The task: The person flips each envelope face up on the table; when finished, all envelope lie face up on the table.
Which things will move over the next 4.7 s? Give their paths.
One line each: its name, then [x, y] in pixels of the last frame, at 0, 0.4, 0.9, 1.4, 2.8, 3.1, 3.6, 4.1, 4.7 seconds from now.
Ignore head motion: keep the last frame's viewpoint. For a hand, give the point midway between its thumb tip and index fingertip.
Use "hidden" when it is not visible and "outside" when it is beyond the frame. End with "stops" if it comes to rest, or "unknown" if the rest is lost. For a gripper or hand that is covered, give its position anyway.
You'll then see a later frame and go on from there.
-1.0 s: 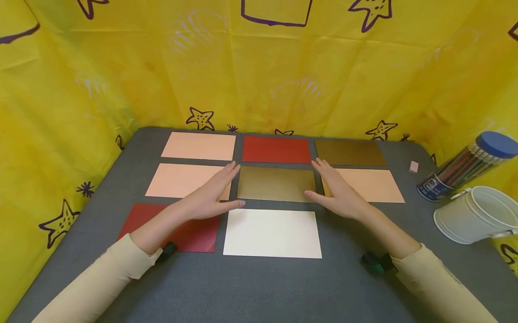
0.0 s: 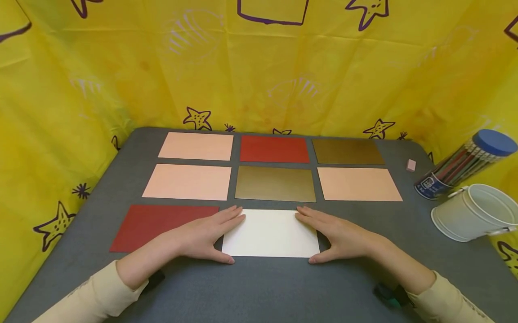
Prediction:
white envelope: [271, 232] [271, 232] [271, 232] [271, 231] [273, 218] [275, 223] [281, 247] [289, 254] [284, 233]
left hand: [236, 240] [235, 240] [236, 242] [237, 242] [234, 218] [237, 216] [247, 231] [259, 236] [265, 228]
right hand: [301, 239] [302, 240] [302, 242] [299, 242] [301, 226] [304, 225] [291, 247] [275, 241] [280, 210]

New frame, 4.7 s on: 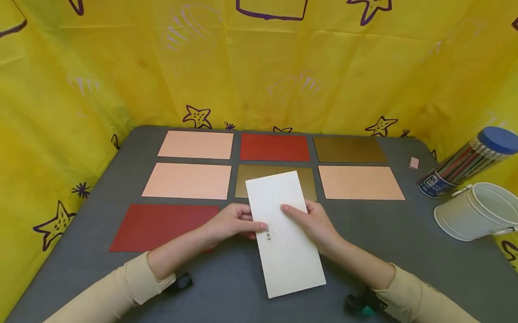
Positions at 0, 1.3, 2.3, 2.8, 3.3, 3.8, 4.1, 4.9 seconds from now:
left hand: [265, 228] [251, 237] [234, 216] [233, 215] [233, 215] [233, 216] [233, 215] [219, 217]
right hand: [280, 210] [311, 206] [308, 220] [308, 219] [307, 219] [307, 218] [307, 218] [275, 216]

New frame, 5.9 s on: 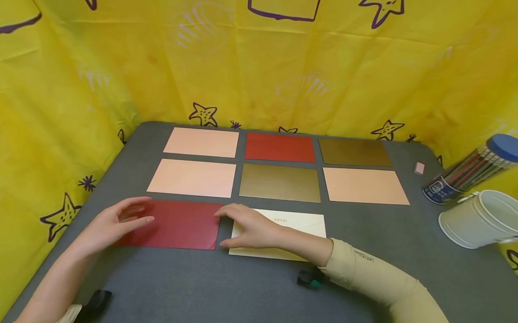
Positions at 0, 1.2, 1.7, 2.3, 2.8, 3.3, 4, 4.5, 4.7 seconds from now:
dark red envelope: [170, 224] [170, 224] [169, 224] [167, 226] [166, 222] [167, 210] [173, 214] [178, 226] [187, 231]
left hand: [145, 209] [124, 216] [121, 214] [124, 215] [123, 213] [113, 207] [120, 205] [139, 196] [155, 194]
right hand: [214, 232] [199, 236] [199, 236] [199, 237] [196, 232] [197, 216] [206, 212] [206, 238] [201, 240]

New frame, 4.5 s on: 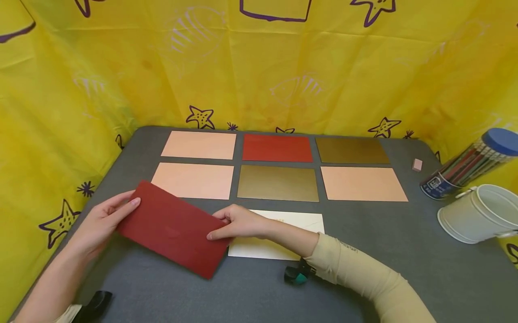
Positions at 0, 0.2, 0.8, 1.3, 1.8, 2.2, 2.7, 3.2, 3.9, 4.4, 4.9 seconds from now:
dark red envelope: [176, 229] [184, 233] [203, 237] [210, 202] [200, 208] [186, 224] [174, 225] stops
left hand: [136, 200] [152, 198] [186, 197] [190, 213] [168, 204] [157, 210] [139, 205] [138, 208] [140, 206] [141, 206] [143, 199]
right hand: [203, 240] [198, 242] [199, 211] [221, 181] [230, 186] [221, 196] [209, 209] stops

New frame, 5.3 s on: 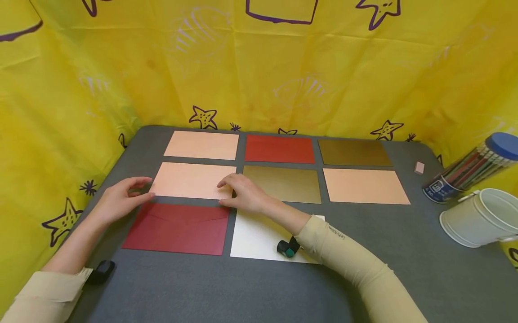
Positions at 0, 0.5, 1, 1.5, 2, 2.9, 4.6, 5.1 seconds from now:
pink envelope: [193, 180] [193, 180] [193, 180] [196, 178] [196, 178] [190, 175] [181, 175] [204, 207]
left hand: [147, 188] [145, 183] [147, 181] [147, 180] [144, 178] [145, 182] [141, 161] [183, 170]
right hand: [215, 196] [216, 192] [216, 192] [217, 192] [215, 192] [216, 183] [217, 192] [210, 202]

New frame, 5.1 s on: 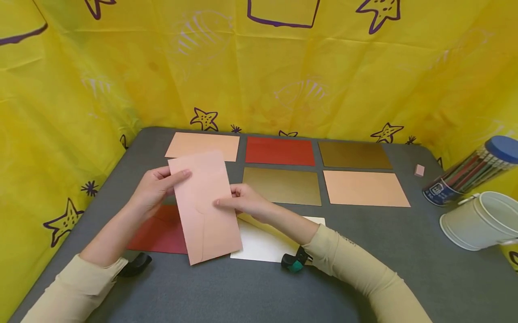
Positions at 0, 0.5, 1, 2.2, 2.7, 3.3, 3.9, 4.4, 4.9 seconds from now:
pink envelope: [206, 207] [217, 212] [231, 181] [193, 178] [192, 181] stops
left hand: [184, 171] [204, 180] [206, 204] [151, 167] [152, 172] [155, 176] [155, 176] [185, 173] [239, 190]
right hand: [211, 203] [216, 189] [239, 165] [229, 185] [226, 188] [227, 188] [227, 186] [246, 180] [285, 186]

